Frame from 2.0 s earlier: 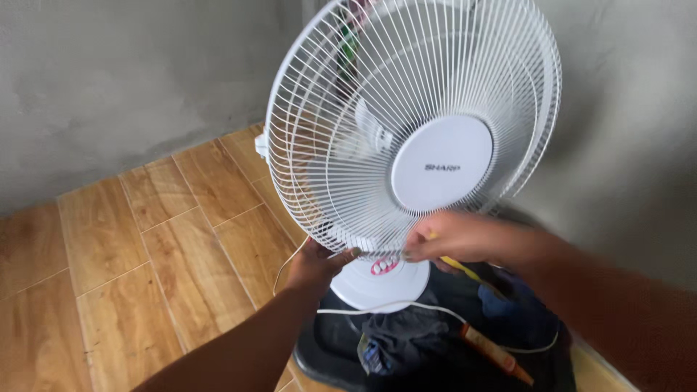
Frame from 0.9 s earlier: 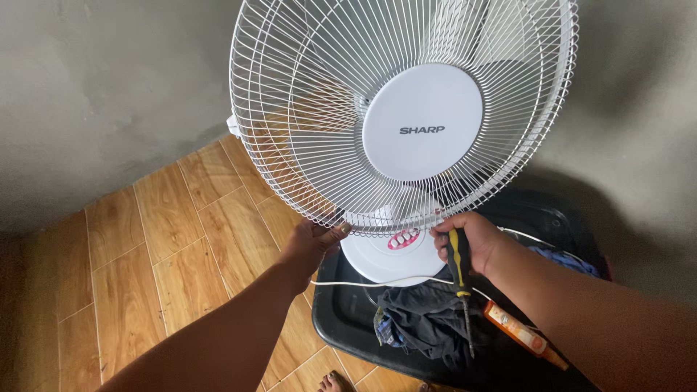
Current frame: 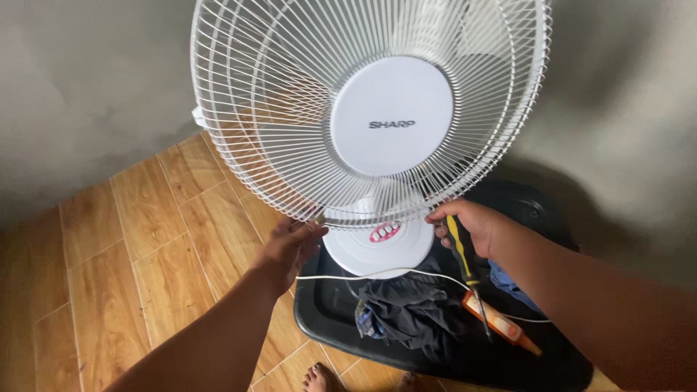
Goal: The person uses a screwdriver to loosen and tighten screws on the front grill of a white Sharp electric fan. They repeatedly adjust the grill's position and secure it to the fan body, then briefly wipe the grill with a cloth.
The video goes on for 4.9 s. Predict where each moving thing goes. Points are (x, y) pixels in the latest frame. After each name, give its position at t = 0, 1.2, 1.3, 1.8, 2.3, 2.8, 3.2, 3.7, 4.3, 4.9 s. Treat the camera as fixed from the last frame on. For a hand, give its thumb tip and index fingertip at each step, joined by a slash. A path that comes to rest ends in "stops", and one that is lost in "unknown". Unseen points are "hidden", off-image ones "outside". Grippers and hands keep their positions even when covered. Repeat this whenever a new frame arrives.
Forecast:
yellow and black screwdriver: (464, 259) (486, 250) (489, 242) (489, 235) (432, 250) (375, 225) (324, 202) (221, 76) (269, 24) (291, 35)
white Sharp fan with wire grill: (381, 100) (366, 100) (368, 103) (369, 103) (385, 100) (400, 85) (400, 74) (339, 96) (352, 105) (353, 112)
left hand: (315, 223)/(315, 215) (314, 222)/(315, 219) (314, 223)/(316, 218) (317, 225)/(317, 220) (321, 222)/(315, 214) (300, 185)/(291, 161) (313, 179)/(295, 153) (293, 167)/(272, 156) (284, 161)/(279, 155) (273, 150)/(272, 139)
right hand: (431, 214)/(429, 220) (471, 177)/(464, 182) (482, 168)/(473, 171) (484, 166)/(472, 170) (466, 204)/(451, 223) (377, 189)/(371, 204) (276, 149)/(276, 168) (232, 115)/(216, 89) (256, 113)/(246, 124) (268, 115)/(253, 129)

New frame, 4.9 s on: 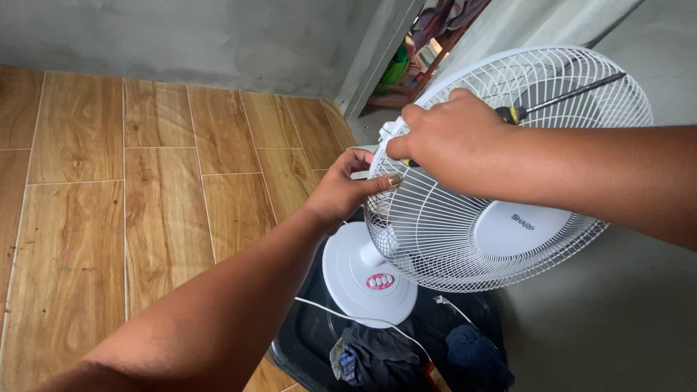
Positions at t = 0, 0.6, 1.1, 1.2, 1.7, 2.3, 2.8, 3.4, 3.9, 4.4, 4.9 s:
yellow and black screwdriver: (510, 115) (439, 154) (421, 131) (421, 131) (421, 129) (427, 148) (432, 151) (434, 145) (439, 161) (445, 165) (448, 162)
white Sharp fan with wire grill: (512, 198) (509, 176) (513, 188) (512, 188) (513, 184) (526, 173) (529, 172) (528, 167) (530, 177) (524, 175) (529, 178)
left hand: (394, 180)/(380, 162) (392, 178)/(377, 161) (393, 169)/(379, 163) (393, 168)/(378, 161) (390, 154)/(376, 137) (405, 139)/(401, 131) (394, 124)/(393, 132) (398, 122)/(394, 132) (397, 151)/(396, 141) (384, 195)/(393, 175) (378, 185)/(384, 175)
right hand: (431, 157)/(396, 156) (431, 170)/(433, 120) (427, 156)/(439, 127) (425, 155)/(437, 126) (424, 150)/(435, 121) (426, 163)/(437, 132) (430, 166)/(435, 124) (430, 162)/(440, 118) (434, 174)/(438, 130) (433, 173)/(432, 132) (433, 171)/(435, 138)

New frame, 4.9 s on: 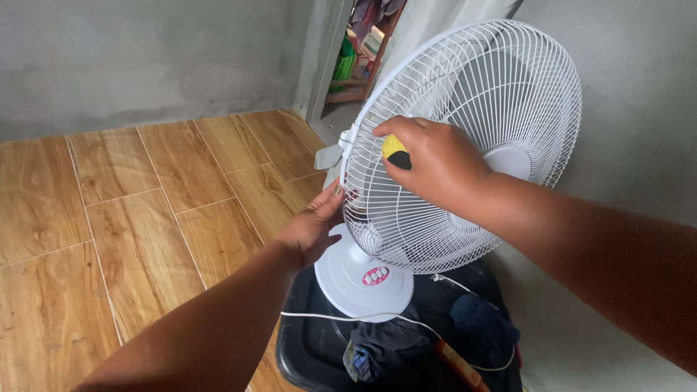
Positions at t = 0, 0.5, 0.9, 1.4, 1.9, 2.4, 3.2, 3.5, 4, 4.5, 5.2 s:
yellow and black screwdriver: (396, 152) (404, 148) (427, 158) (418, 154) (497, 76) (539, 45) (595, 62) (593, 41) (571, 38) (547, 41) (521, 46)
white Sharp fan with wire grill: (477, 150) (473, 148) (467, 152) (473, 150) (479, 147) (461, 161) (455, 157) (463, 146) (473, 146) (469, 139) (463, 145)
left hand: (340, 188)/(345, 175) (339, 218)/(343, 210) (355, 224)/(352, 221) (386, 195)/(351, 152) (382, 144)/(345, 113) (447, 51)/(404, 28) outside outside outside (482, 22)/(458, 30) (488, 10)/(469, 5)
right hand: (385, 164)/(379, 132) (388, 158)/(383, 129) (401, 168)/(399, 138) (392, 163)/(393, 136) (460, 98)/(471, 46) (505, 74)/(528, 2) (537, 16)/(531, 6) (516, 28)/(518, 27) (526, 64)/(531, 54) (519, 64)/(538, 28) (505, 53)/(516, 22)

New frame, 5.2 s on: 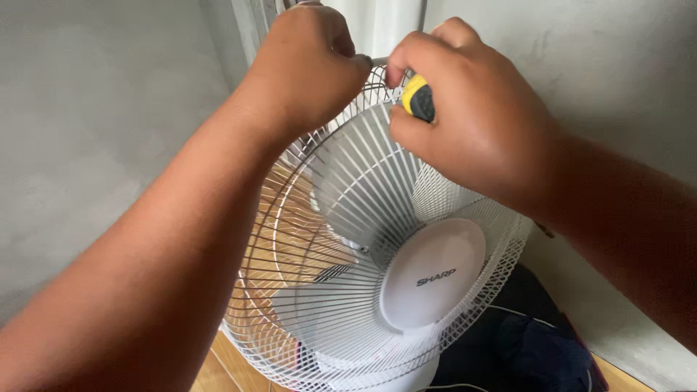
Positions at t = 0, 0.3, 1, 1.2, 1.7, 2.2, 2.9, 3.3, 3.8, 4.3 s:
yellow and black screwdriver: (419, 99) (427, 98) (591, 139) (594, 145) (567, 236) (557, 290) (532, 331) (510, 358) (495, 376) outside
white Sharp fan with wire grill: (403, 245) (403, 246) (411, 238) (412, 243) (356, 229) (351, 223) (369, 222) (376, 211) (405, 211) (429, 217)
left hand: (366, 61)/(342, 61) (365, 62)/(342, 64) (414, 96)/(351, 47) (425, 117)/(366, 47) (518, 369)/(502, 343) (452, 304)/(439, 315) (398, 357)/(380, 340) (382, 355)/(377, 344) (374, 355)/(365, 336) (325, 355)/(300, 348)
right hand: (403, 116)/(396, 74) (407, 117)/(404, 79) (499, 123)/(498, 92) (501, 127)/(496, 99) (518, 204)/(505, 197) (513, 245)/(513, 251) (493, 274)/(486, 285) (474, 292)/(466, 300) (469, 305)/(459, 322) (429, 332)/(395, 365)

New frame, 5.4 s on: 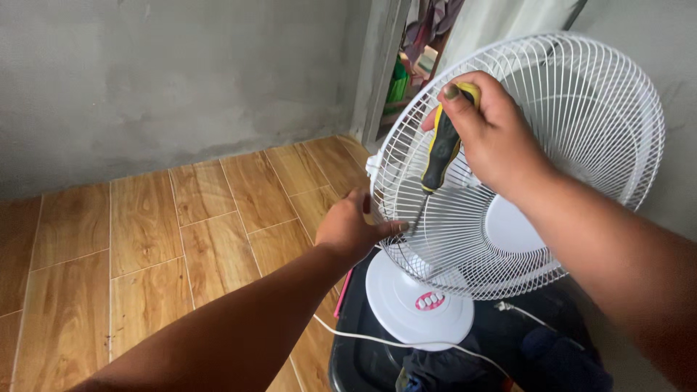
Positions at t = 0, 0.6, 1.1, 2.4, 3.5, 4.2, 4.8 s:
yellow and black screwdriver: (440, 156) (460, 87) (456, 73) (391, 71) (390, 75) (396, 73) (395, 65)
white Sharp fan with wire grill: (517, 185) (522, 187) (517, 184) (510, 182) (494, 194) (499, 194) (526, 185)
left hand: (404, 231)/(372, 200) (375, 199)/(374, 206) (397, 223)/(371, 207) (390, 217)/(373, 200) (365, 210)/(366, 207) (363, 206)/(355, 200) (420, 193)/(395, 172)
right hand: (445, 92)/(438, 96) (478, 5)/(468, 24) outside/(469, 12) (390, 38)/(399, 11) (387, 38)/(396, 16) (392, 37)/(401, 24) (395, 27)/(398, 21)

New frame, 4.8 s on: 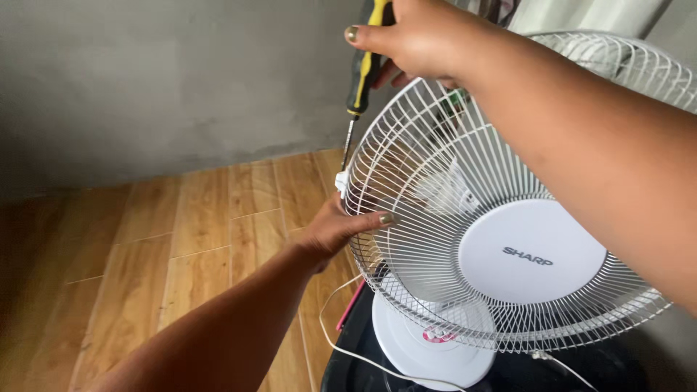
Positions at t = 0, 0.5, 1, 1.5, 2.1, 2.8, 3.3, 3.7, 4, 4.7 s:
yellow and black screwdriver: (363, 76) (362, 81) (360, 83) (353, 80) (359, 83) (346, 82) (351, 79) (346, 81) (349, 81) (354, 82)
left hand: (388, 220)/(380, 191) (391, 214)/(387, 180) (391, 214)/(382, 181) (392, 215)/(381, 180) (396, 217)/(384, 181) (393, 216)/(384, 177) (391, 216)/(381, 177) stops
right hand: (354, 35)/(368, 28) (347, 41)/(367, 15) (342, 59)/(352, 37) (332, 38)/(360, 33) (330, 11)/(345, 10) outside/(332, 10) (327, 21)/outside (333, 19)/(328, 20) (328, 26)/(328, 2) (328, 34)/(334, 16)

